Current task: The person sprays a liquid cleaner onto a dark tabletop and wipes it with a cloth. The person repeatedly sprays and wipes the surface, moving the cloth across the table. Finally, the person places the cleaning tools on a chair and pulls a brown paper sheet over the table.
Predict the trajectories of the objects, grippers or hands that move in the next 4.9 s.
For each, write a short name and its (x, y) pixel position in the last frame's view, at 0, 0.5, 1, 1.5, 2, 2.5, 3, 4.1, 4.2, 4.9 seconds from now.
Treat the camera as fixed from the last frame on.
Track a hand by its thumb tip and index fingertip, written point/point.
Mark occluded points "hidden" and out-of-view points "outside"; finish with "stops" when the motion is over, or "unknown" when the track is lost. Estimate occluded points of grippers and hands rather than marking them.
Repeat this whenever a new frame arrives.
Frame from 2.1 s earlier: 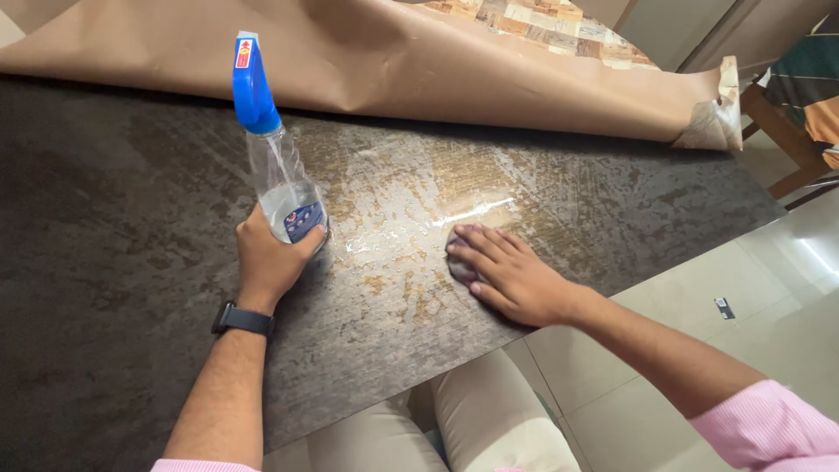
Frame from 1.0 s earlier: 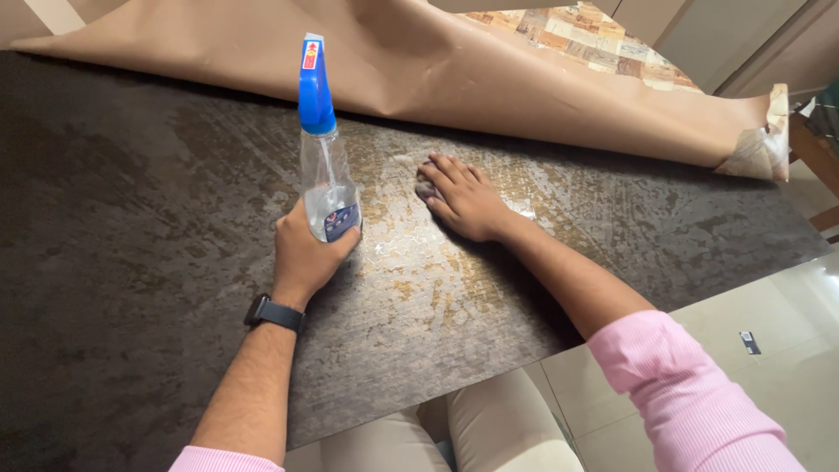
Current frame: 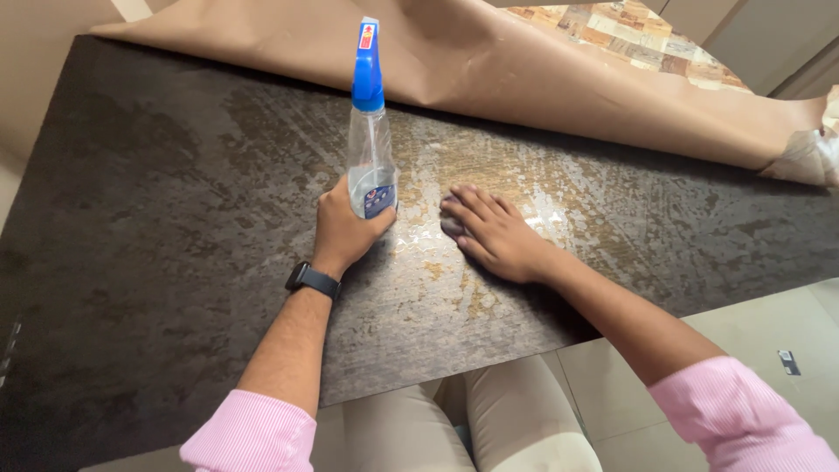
clear spray bottle with blue trigger: (370, 134) (366, 133) (355, 129) (361, 128) (363, 129) (365, 129) (379, 129) (506, 174) (517, 183) (523, 257)
purple checked cloth: (464, 219) (485, 310) (437, 267) (402, 170) (403, 142) (429, 232) (466, 297) (442, 317) stops
left hand: (391, 205)/(376, 175) (389, 203)/(373, 171) (381, 201)/(364, 167) (382, 201)/(367, 170) (382, 203)/(366, 172) (384, 202)/(369, 169) (389, 203)/(372, 162) (319, 165)/(313, 163) (315, 170)/(307, 170) (322, 196)/(293, 170)
right hand: (462, 243)/(445, 204) (484, 345)/(459, 299) (434, 296)/(415, 252) (400, 188)/(397, 153) (401, 159)/(399, 126) (443, 260)/(419, 219) (475, 331)/(449, 282) (435, 151)/(461, 156) (442, 163)/(467, 161) (491, 272)/(481, 257)

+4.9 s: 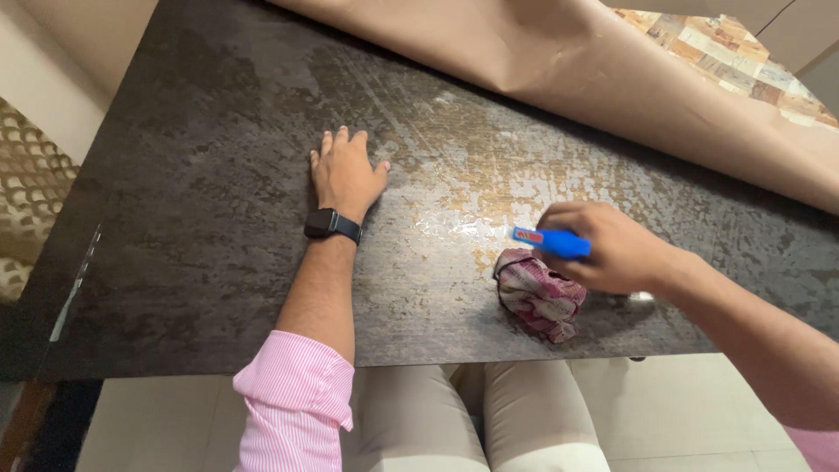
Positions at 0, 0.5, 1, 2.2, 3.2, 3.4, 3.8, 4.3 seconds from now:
clear spray bottle with blue trigger: (587, 256) (611, 315) (601, 304) (566, 297) (620, 237) (605, 264) (585, 310) (627, 306)
left hand: (385, 165)/(362, 135) (386, 166)/(365, 144) (360, 148)/(341, 141) (340, 162)/(321, 159) stops
right hand: (550, 265)/(542, 249) (572, 340)/(547, 304) (542, 327)/(523, 292) (514, 319)/(498, 288) (570, 204)/(582, 203) (560, 264)/(551, 248) (546, 338)/(523, 308) (561, 320)/(552, 302)

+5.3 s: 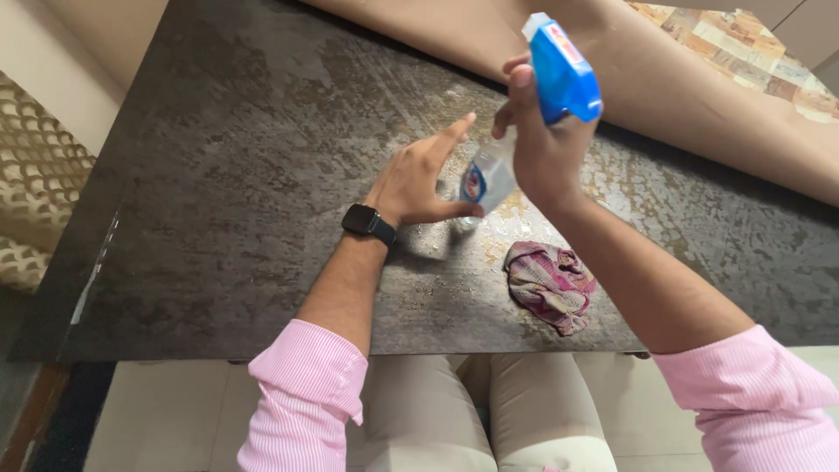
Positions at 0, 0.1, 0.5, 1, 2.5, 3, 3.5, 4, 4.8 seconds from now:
clear spray bottle with blue trigger: (520, 131) (503, 124) (452, 102) (390, 77) (328, 53) (331, 55) (337, 52) (324, 54) (307, 52)
purple checked cloth: (549, 285) (549, 285) (549, 285) (546, 273) (440, 79) (433, 77) (445, 114) (477, 206) (507, 303)
left hand: (488, 219)/(472, 114) (485, 222)/(472, 126) (447, 179)/(431, 120) (403, 150)/(370, 97) (363, 127)/(311, 77) (363, 128)/(314, 81) (369, 127)/(320, 81) (366, 124)/(315, 82) (354, 118)/(296, 85)
right hand: (524, 73)/(515, 68) (508, 59)/(494, 59) (474, 133)/(485, 84) (539, 313)/(522, 263) (438, 107)/(443, 73) (434, 104)/(439, 73) (446, 144)/(443, 109) (471, 246)/(456, 201) (505, 342)/(483, 292)

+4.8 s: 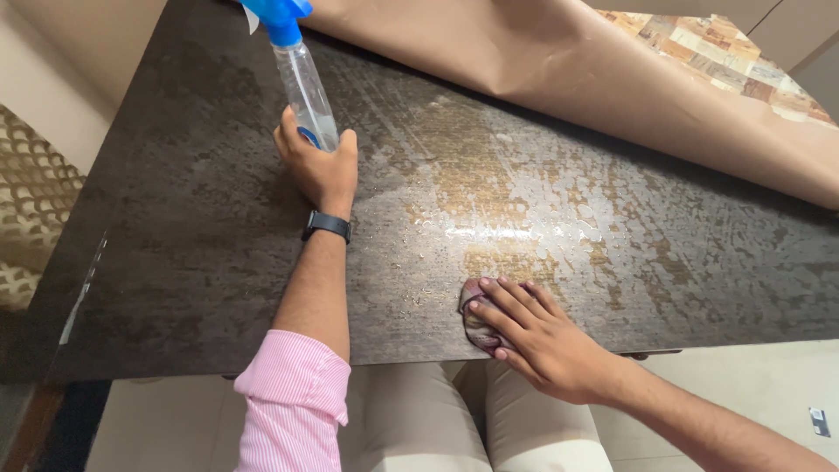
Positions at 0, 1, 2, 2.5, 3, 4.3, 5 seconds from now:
clear spray bottle with blue trigger: (298, 72) (304, 71) (305, 69) (308, 73) (300, 83) (264, 91) (261, 89)
purple checked cloth: (494, 316) (400, 155) (403, 118) (417, 183) (464, 305) (361, 156) (354, 136)
left hand: (345, 135)/(287, 104) (343, 138)/(292, 105) (342, 134)/(293, 101) (345, 142)/(295, 107) (337, 154)/(296, 110) (313, 163)/(276, 123) (309, 162)/(270, 119)
right hand: (498, 353)/(475, 303) (397, 177)/(391, 138) (399, 139)/(397, 104) (417, 208)/(408, 168) (476, 340)/(449, 294) (361, 179)/(349, 141) (354, 156)/(345, 120)

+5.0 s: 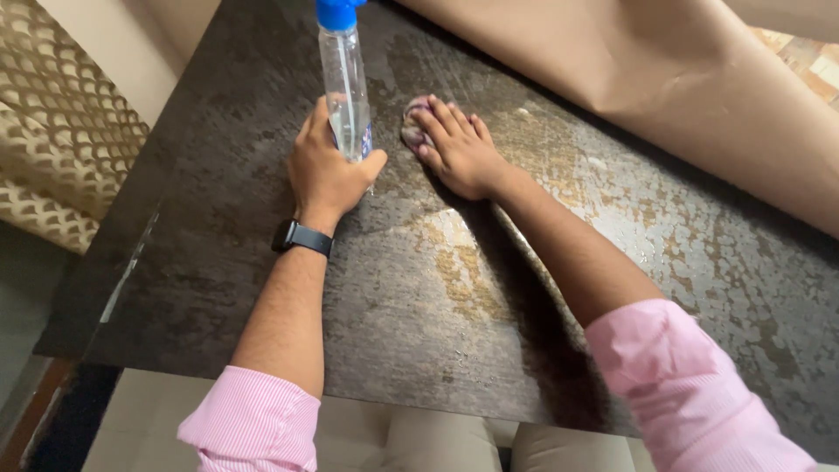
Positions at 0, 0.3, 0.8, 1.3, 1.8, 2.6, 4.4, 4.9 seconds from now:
clear spray bottle with blue trigger: (342, 66) (342, 65) (338, 64) (342, 67) (341, 66) (338, 71) (321, 70) (318, 69)
purple checked cloth: (425, 127) (438, 172) (485, 280) (492, 336) (436, 285) (392, 206) (463, 279) (463, 279)
right hand: (421, 149)/(418, 109) (437, 201)/(426, 158) (496, 322)/(474, 269) (502, 386)/(476, 329) (442, 329)/(418, 273) (394, 242)/(380, 191) unknown

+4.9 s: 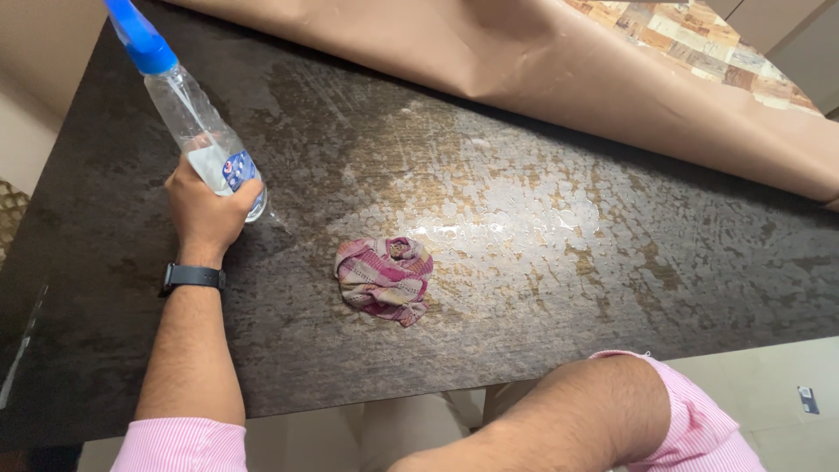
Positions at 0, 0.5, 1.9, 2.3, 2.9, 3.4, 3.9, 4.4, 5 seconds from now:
clear spray bottle with blue trigger: (182, 108) (187, 107) (191, 106) (208, 113) (209, 116) (209, 118) (214, 118) (215, 117) (207, 123)
purple checked cloth: (384, 278) (384, 278) (393, 289) (431, 310) (459, 227) (457, 156) (449, 129) (464, 169) (495, 254)
left hand: (253, 177)/(224, 141) (255, 178)/(225, 142) (254, 181)/(215, 138) (263, 184)/(232, 144) (265, 187)/(237, 145) (269, 189)/(234, 142) (267, 190)/(240, 145) (269, 190)/(239, 145) (269, 194)/(245, 149)

